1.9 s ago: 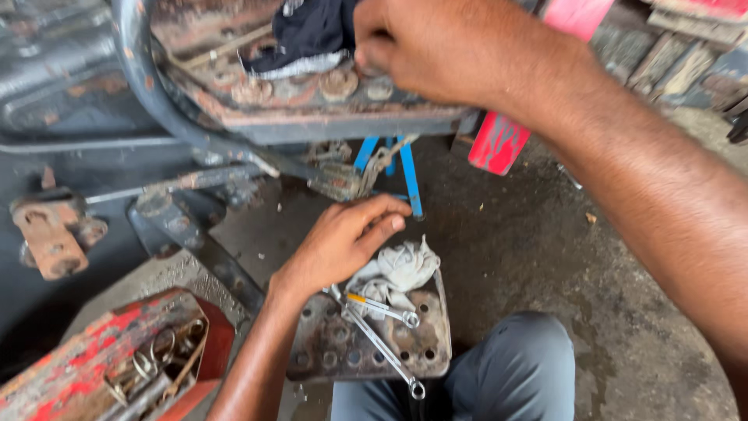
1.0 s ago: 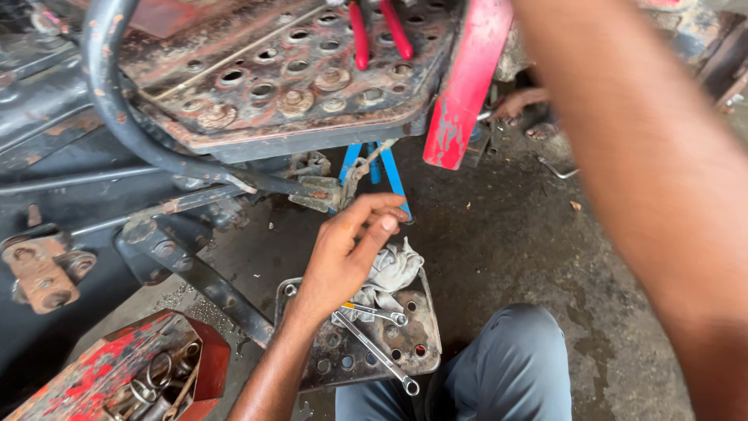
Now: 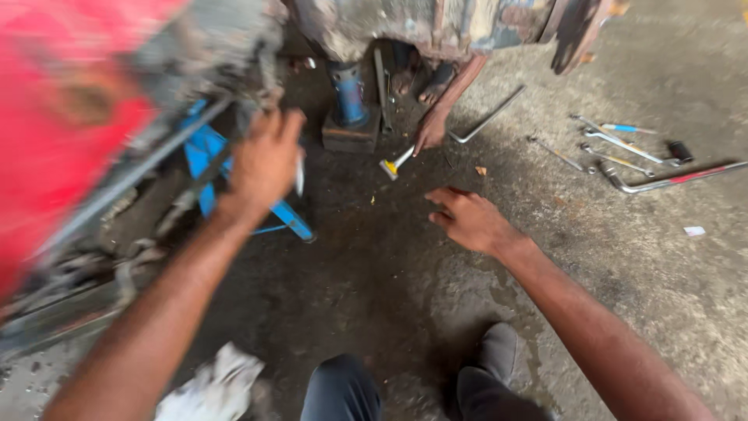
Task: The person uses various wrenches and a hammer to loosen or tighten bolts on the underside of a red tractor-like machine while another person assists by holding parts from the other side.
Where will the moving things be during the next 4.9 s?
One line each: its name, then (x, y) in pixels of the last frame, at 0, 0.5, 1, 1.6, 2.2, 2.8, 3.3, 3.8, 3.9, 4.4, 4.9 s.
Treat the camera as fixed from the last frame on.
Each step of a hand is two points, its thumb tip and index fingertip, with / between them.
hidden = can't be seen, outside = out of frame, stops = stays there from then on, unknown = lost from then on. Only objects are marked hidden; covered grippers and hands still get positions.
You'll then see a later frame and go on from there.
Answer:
dark navy and white cloth: (297, 173) (234, 86) (292, 107) (373, 169) (354, 152) (340, 128) (338, 129) (342, 130) (342, 130) (337, 135) (344, 131)
hammer with yellow head and steel handle: (397, 163) (397, 163) (420, 200) (410, 134) (388, 114) (369, 115) stops
left hand: (295, 145)/(296, 117) (235, 99)/(235, 70) (286, 110)/(289, 81) (378, 134)/(370, 132) (355, 110)/(346, 108) (332, 101)/(328, 102) stops
right hand: (434, 217)/(429, 196) (439, 194)/(435, 179) (440, 215)/(432, 204) (404, 165)/(407, 173) (382, 141)/(380, 144) (357, 116)/(354, 118) (358, 115)/(359, 118) (359, 118)/(361, 123) (359, 117)/(360, 120) (361, 119)/(367, 127) (361, 124)/(367, 130)

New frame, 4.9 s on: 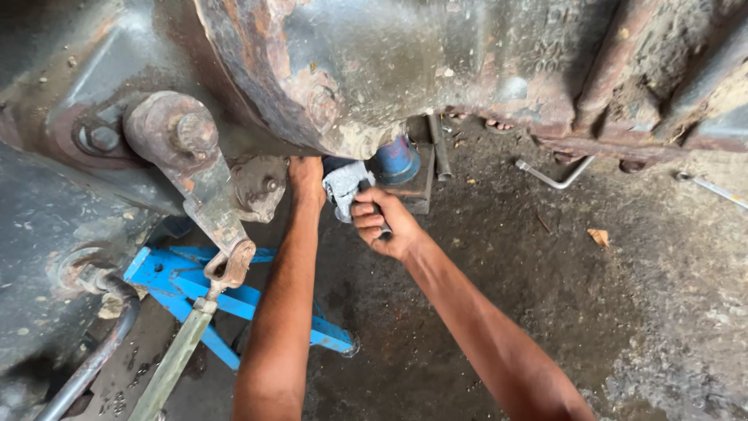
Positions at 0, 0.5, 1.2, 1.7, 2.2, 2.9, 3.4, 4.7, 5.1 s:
dark navy and white cloth: (345, 181) (353, 186) (349, 181) (347, 175) (360, 178) (352, 184) (403, 308) stops
hammer with yellow head and steel handle: (373, 201) (376, 227) (370, 199) (375, 200) (474, 239) (429, 267) (423, 258) (421, 266) (429, 275)
left hand: (313, 142)/(307, 138) (315, 143)/(311, 144) (318, 144)/(310, 141) (319, 139)/(312, 141) (328, 142)/(322, 132) (321, 132)/(309, 123) (387, 218)/(386, 203) (323, 134)/(313, 128) (309, 131)/(312, 122)
right hand: (363, 196)/(376, 205) (362, 203)/(373, 213) (357, 196)/(371, 204) (353, 181)/(368, 189) (471, 256)/(491, 261) (426, 280)/(432, 279) (413, 275)/(414, 278) (412, 274)/(412, 274) (420, 281)/(419, 281)

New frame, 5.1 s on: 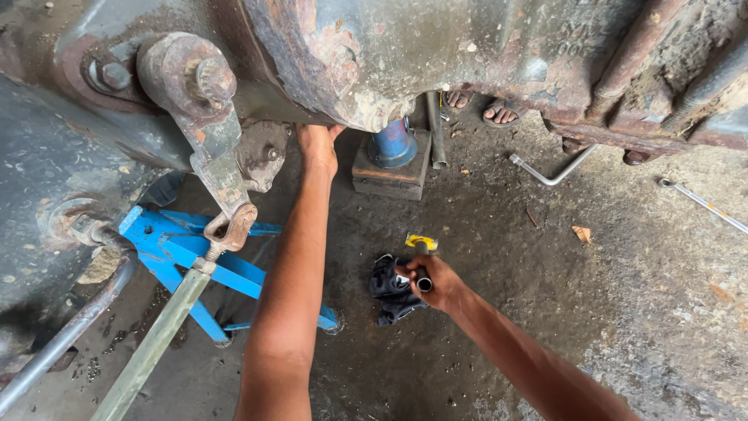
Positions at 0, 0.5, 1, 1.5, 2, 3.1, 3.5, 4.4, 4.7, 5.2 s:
hammer with yellow head and steel handle: (422, 260) (420, 261) (419, 262) (420, 267) (402, 232) (452, 185) (456, 188) outside outside (736, 306)
small steel socket: hidden hidden hidden hidden hidden (355, 194) (367, 220) (560, 289) (598, 299) (591, 323)
left hand: (313, 104)/(317, 96) (317, 105)/(322, 96) (326, 105)/(317, 94) (325, 104)/(314, 98) (310, 95)/(309, 94) (382, 211)/(376, 201) (405, 240)/(398, 232) (638, 304)/(645, 293) (687, 290)/(689, 284) (697, 241)/(717, 225)
right hand: (412, 265)/(411, 265) (409, 267)/(407, 267) (410, 267)/(411, 266) (410, 273)/(408, 272) (382, 260)/(381, 249) (427, 185)/(420, 191) (445, 200)/(446, 203) outside/(741, 310) outside outside/(745, 311)

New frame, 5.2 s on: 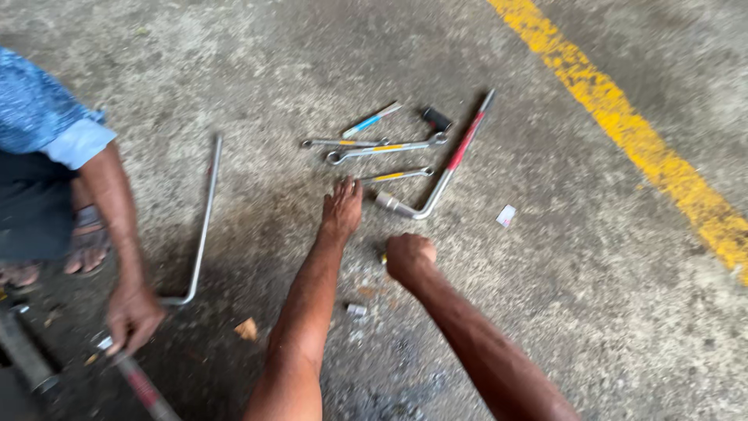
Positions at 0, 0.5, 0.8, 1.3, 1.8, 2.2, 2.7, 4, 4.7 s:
hammer with yellow head and steel handle: (388, 257) (389, 250) (405, 236) (353, 294) outside outside outside outside outside
ring wrench with yellow band: (390, 177) (361, 194) (361, 250) (206, 376) outside outside outside outside outside
left hand: (354, 203)/(356, 179) (338, 228)/(334, 217) (359, 279)/(348, 285) (206, 375)/(220, 373) outside outside outside outside outside
right hand: (397, 259)/(397, 254) (399, 253)/(400, 247) (411, 241)/(411, 237) (374, 298)/(358, 281) outside outside outside outside outside

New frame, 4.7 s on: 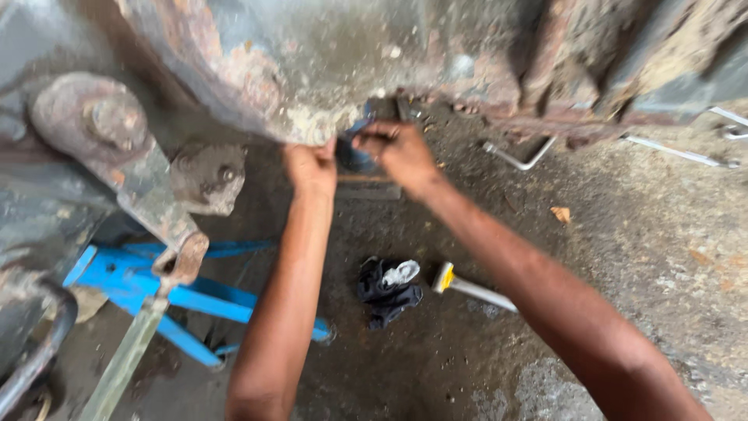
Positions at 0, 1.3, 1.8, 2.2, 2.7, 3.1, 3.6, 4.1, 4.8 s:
hammer with yellow head and steel handle: (472, 289) (472, 289) (457, 265) (367, 196) (340, 182) (350, 180) (345, 188) hidden hidden
ring wrench with yellow band: (348, 133) hidden (333, 167) (323, 165) (309, 162) (330, 169) (339, 160) (357, 151) (359, 147)
right hand: (359, 148)/(356, 146) (442, 204)/(449, 199) (473, 286)/(479, 272) (376, 196)/(372, 200) (337, 151)/(336, 161) (333, 141)/(334, 153) (334, 144)/(322, 153) (357, 135)/(351, 126) (346, 167)/(350, 157)

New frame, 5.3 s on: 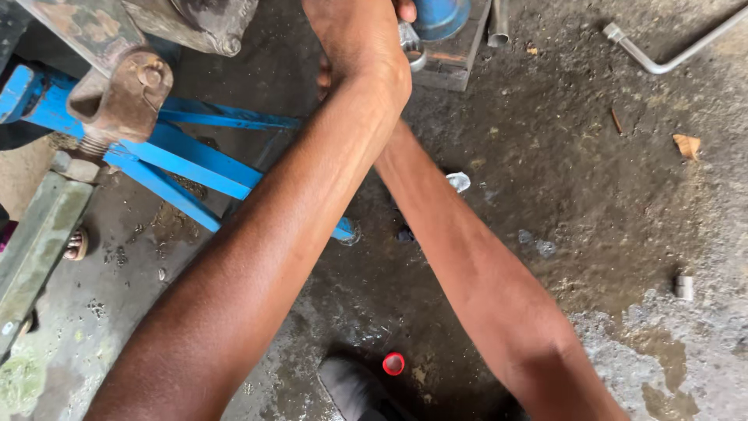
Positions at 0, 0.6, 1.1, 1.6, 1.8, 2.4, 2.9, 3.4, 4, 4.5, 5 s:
hammer with yellow head and steel handle: hidden hidden hidden (384, 25) (372, 24) (348, 40) (375, 43) (370, 54) (360, 49) (352, 45) (331, 31)
ring wrench with yellow band: (406, 43) (397, 54) (409, 56) (390, 69) (378, 59) (376, 67) (381, 78) (389, 72) (386, 69) (379, 63) (385, 69)
right hand: (400, 63)/(411, 52) (405, 33)/(417, 23) (409, 69)/(415, 54) (409, 94)/(419, 70) (407, 101)/(422, 74) (401, 114)/(421, 91) (401, 121)/(419, 91) (404, 128)/(420, 101) (412, 126)/(425, 100) (418, 125)/(428, 97) (399, 118)/(409, 83)

